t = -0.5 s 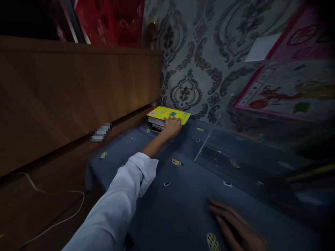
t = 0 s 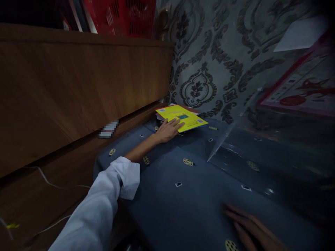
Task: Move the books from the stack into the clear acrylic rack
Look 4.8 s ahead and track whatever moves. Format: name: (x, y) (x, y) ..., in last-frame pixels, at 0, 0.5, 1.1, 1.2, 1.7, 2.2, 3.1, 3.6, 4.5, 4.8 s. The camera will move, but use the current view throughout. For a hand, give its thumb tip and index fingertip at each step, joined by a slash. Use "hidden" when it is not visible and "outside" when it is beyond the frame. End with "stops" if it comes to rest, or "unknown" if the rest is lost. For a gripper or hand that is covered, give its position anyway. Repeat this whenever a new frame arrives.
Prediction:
yellow math workbook: (181, 118) (178, 134) (184, 190) (193, 200) (214, 219) (218, 224) (234, 236) stops
left hand: (177, 131)/(183, 124) (164, 153)/(174, 146) (155, 215)/(178, 214) (156, 225)/(182, 226) (168, 225)/(199, 242) (175, 214)/(204, 220) (219, 198)/(216, 179) (235, 210)/(234, 187) (238, 210)/(240, 191) (239, 211)/(242, 191)

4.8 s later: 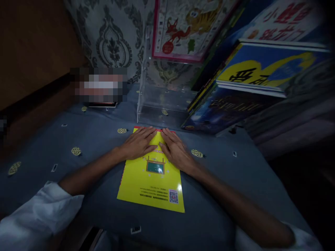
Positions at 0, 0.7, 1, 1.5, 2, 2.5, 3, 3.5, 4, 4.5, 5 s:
left hand: (157, 147)/(158, 133) (157, 146)/(157, 134) (151, 139)/(148, 130) (165, 143)/(167, 132) (170, 143)/(175, 135) (165, 143)/(177, 136) (166, 144)/(177, 142) (169, 155)/(179, 153) (176, 190)/(190, 187) (178, 214)/(189, 202) (145, 139)/(147, 129)
right hand: (160, 144)/(157, 132) (170, 145)/(167, 133) (169, 145)/(167, 133) (169, 145)/(167, 133) (180, 141)/(180, 121) (179, 143)/(177, 124) (179, 142)/(172, 129) (178, 141)/(170, 132) (177, 141)/(169, 133) (176, 142)/(168, 133) (172, 144)/(166, 136)

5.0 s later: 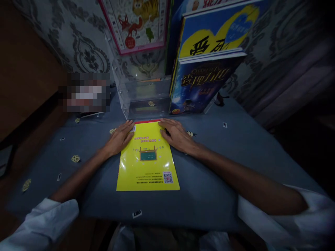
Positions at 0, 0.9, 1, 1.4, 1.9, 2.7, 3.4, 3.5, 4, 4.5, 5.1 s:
yellow math workbook: (148, 153) (160, 151) (161, 152) (161, 152) (161, 152) (161, 152) (161, 152) (161, 152) (161, 152) (162, 155) (169, 199)
left hand: (134, 133)/(136, 123) (140, 132)/(143, 124) (139, 132)/(143, 124) (139, 133)/(142, 124) (140, 135)/(142, 125) (165, 150)/(167, 133) (164, 200)/(178, 176) (161, 190)/(174, 171) (148, 136)/(151, 125) (150, 167)/(158, 147) outside/(157, 200)
right hand: (161, 131)/(154, 125) (146, 141)/(142, 134) (141, 149)/(137, 140) (135, 195)/(124, 184) (164, 205)/(150, 184) (182, 191)/(168, 176) (174, 196)/(165, 166) (169, 189)/(160, 159) (160, 140)/(156, 124) (171, 165)/(160, 147) outside/(189, 210)

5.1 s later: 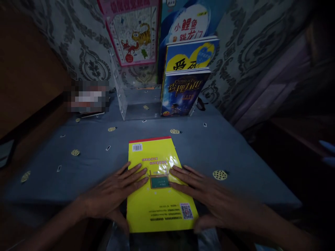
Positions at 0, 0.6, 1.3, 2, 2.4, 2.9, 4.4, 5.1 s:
yellow math workbook: (159, 180) (161, 156) (153, 150) (156, 149) stops
left hand: (130, 232)/(148, 179) (119, 158)/(134, 149) (131, 133)/(133, 127) (139, 132)/(140, 126) (153, 131)/(154, 124) (166, 128)/(169, 123) (181, 184)/(185, 165) (175, 170)/(180, 157)
right hand: (193, 228)/(173, 183) (201, 164)/(190, 162) (167, 131)/(164, 126) (166, 133)/(161, 131) (167, 132)/(161, 132) (169, 131)/(162, 131) (171, 126)/(165, 128) (171, 126)/(165, 128)

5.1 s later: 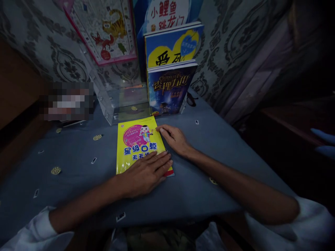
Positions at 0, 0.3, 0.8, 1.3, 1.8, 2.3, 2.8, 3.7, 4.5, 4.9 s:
left hand: (167, 179)/(172, 163) (161, 178)/(175, 172) (161, 180)/(170, 169) (122, 132)/(124, 126) (118, 152)/(124, 144) (115, 201)/(125, 184) (119, 200)/(128, 189) (133, 139)/(136, 132) (133, 134)/(136, 127) (132, 135)/(135, 128)
right hand: (160, 129)/(154, 131) (158, 130)/(153, 132) (158, 135)/(152, 134) (150, 132)/(146, 127) (139, 148)/(134, 141) (131, 195)/(124, 176) (160, 201)/(151, 176) (174, 196)/(165, 174) (150, 153)/(144, 144) (148, 133)/(145, 126)

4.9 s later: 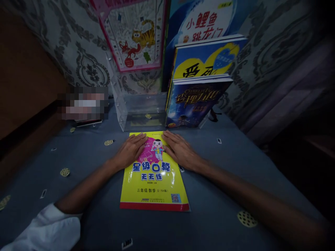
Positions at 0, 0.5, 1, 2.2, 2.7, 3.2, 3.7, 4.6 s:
yellow math workbook: (152, 167) (129, 167) (128, 164) (120, 176) (119, 175) (119, 177) (114, 178) (124, 178)
left hand: (145, 146)/(149, 138) (124, 146)/(130, 139) (124, 141)/(127, 138) (147, 162)/(143, 161) (143, 157)/(140, 164) (145, 160)/(142, 163) (133, 173)/(139, 158) (138, 214)/(150, 196)
right hand: (162, 146)/(159, 137) (141, 147)/(141, 139) (141, 146)/(142, 136) (156, 139)/(148, 138) (160, 135)/(152, 135) (157, 142)/(148, 139) (145, 156)/(143, 154) unknown

